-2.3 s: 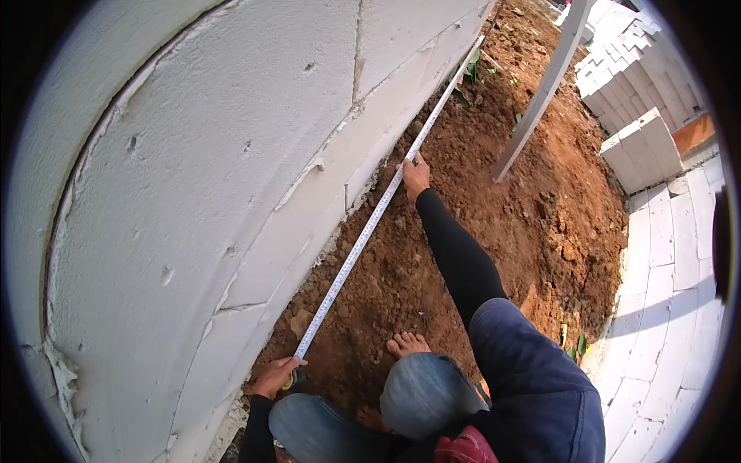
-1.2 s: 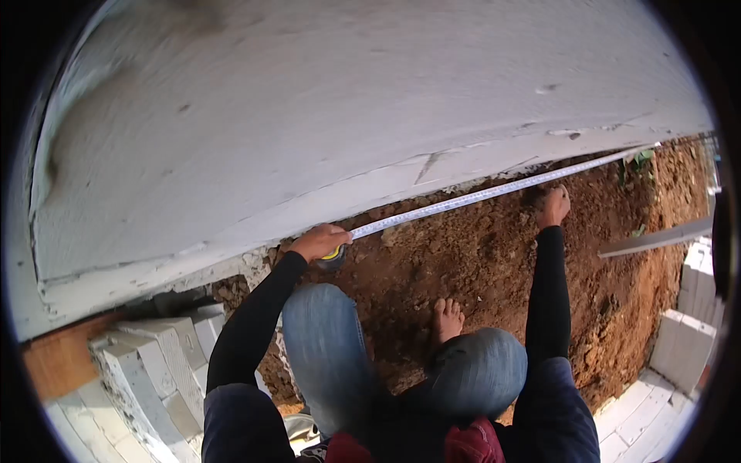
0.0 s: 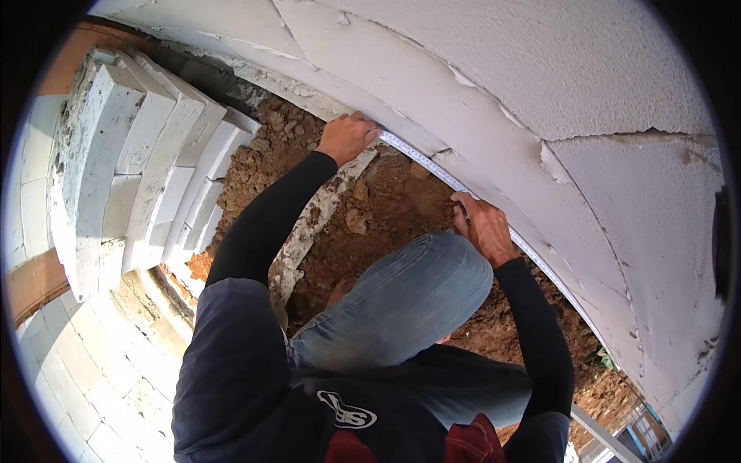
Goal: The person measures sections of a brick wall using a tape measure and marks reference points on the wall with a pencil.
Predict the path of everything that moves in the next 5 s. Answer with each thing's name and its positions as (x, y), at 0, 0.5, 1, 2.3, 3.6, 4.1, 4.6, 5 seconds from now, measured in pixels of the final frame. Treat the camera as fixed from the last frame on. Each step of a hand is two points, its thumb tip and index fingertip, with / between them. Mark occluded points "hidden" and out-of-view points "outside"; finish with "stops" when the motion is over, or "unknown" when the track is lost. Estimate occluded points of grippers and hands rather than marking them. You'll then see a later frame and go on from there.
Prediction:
yellow tape measure with white blade: (375, 132) (362, 122) (352, 117) stops
short blue pencil: (463, 212) hidden hidden hidden (372, 134) (376, 130) stops
left hand: (378, 133)/(371, 128) (363, 124)/(355, 119) (353, 119)/(347, 114) (353, 116)/(344, 113) stops
right hand: (461, 211)/(459, 198) (441, 195)/(434, 183) (407, 186)/(401, 171) (406, 198)/(405, 192) (374, 148)/(373, 139) (384, 148)/(376, 134) (382, 146)/(373, 130) (380, 145)/(373, 129)

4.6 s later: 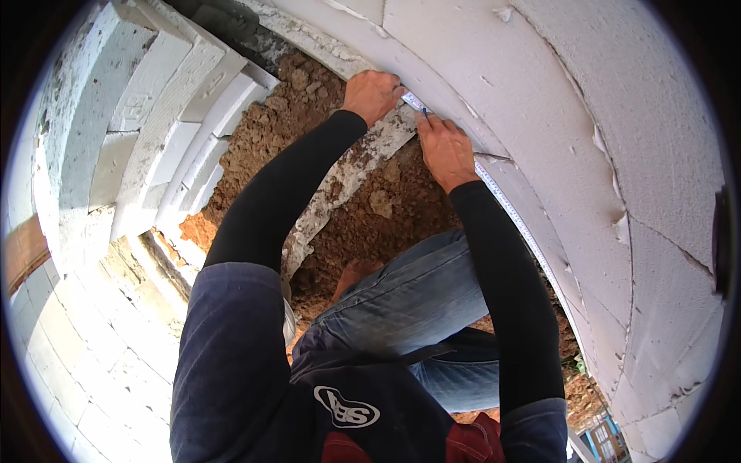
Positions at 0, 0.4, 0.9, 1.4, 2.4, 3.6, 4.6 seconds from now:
yellow tape measure with white blade: (402, 91) (401, 90) (400, 90) (403, 92) (403, 90) (384, 98) (375, 96)
right hand: (431, 135)/(423, 115) (428, 133)/(423, 113) (427, 130)/(422, 111) (426, 129)/(423, 112) (404, 183)/(399, 170) (396, 188)/(396, 183) (392, 181)/(394, 173)

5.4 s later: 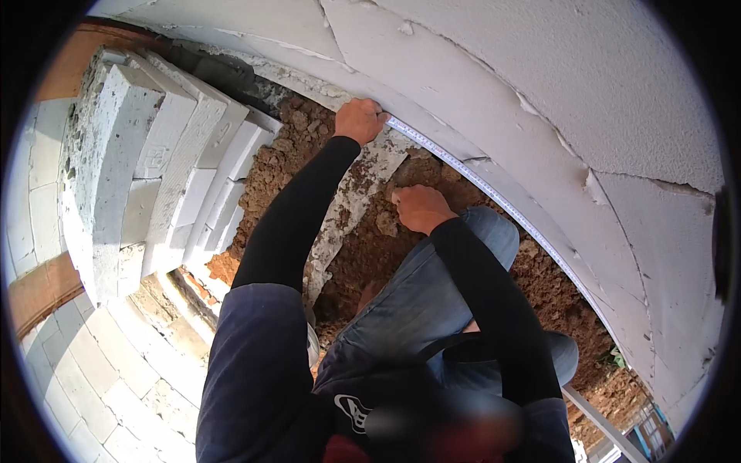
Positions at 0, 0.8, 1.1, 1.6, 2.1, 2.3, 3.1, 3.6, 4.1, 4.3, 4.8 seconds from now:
yellow tape measure with white blade: (384, 116) (383, 116) (385, 117) (385, 118) (385, 118) (386, 118) (386, 118) (386, 118) (386, 117) (387, 119) (366, 128)
right hand: (405, 209)/(401, 204) (402, 200)/(399, 194) (400, 194)/(399, 189) (398, 192)/(399, 184) (414, 160)/(413, 149) (418, 155)/(414, 144) (422, 154)/(414, 142) (421, 153)/(416, 144) (421, 153)/(415, 143) (418, 154)/(414, 143) (409, 154)/(413, 148)

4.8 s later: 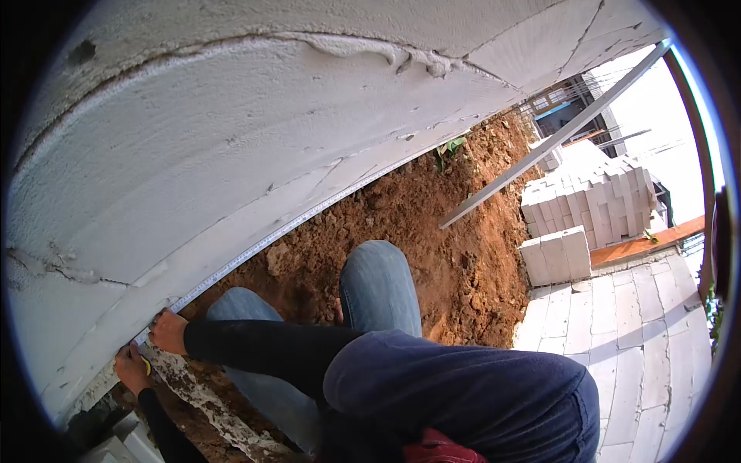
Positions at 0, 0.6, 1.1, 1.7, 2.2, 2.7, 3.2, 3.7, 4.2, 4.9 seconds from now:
yellow tape measure with white blade: (140, 361) (134, 346) stops

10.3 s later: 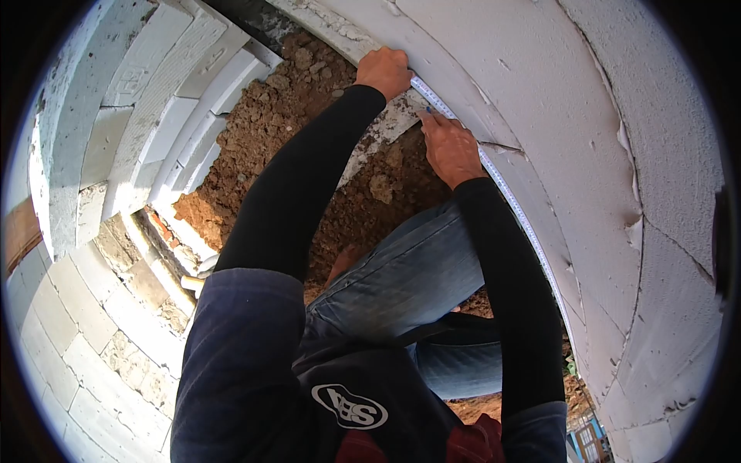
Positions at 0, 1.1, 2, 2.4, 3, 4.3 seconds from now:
yellow tape measure with white blade: (410, 76) (410, 77) (410, 77) (410, 77) (410, 77) (397, 86)
short blue pencil: (430, 111) (440, 104) (442, 105) (443, 104) (443, 103) (446, 165)
right hand: (429, 129)/(426, 114) (441, 126)/(437, 109) (444, 127)/(439, 110) (446, 129)/(439, 110) (446, 127)/(439, 109) (435, 191)/(440, 166)

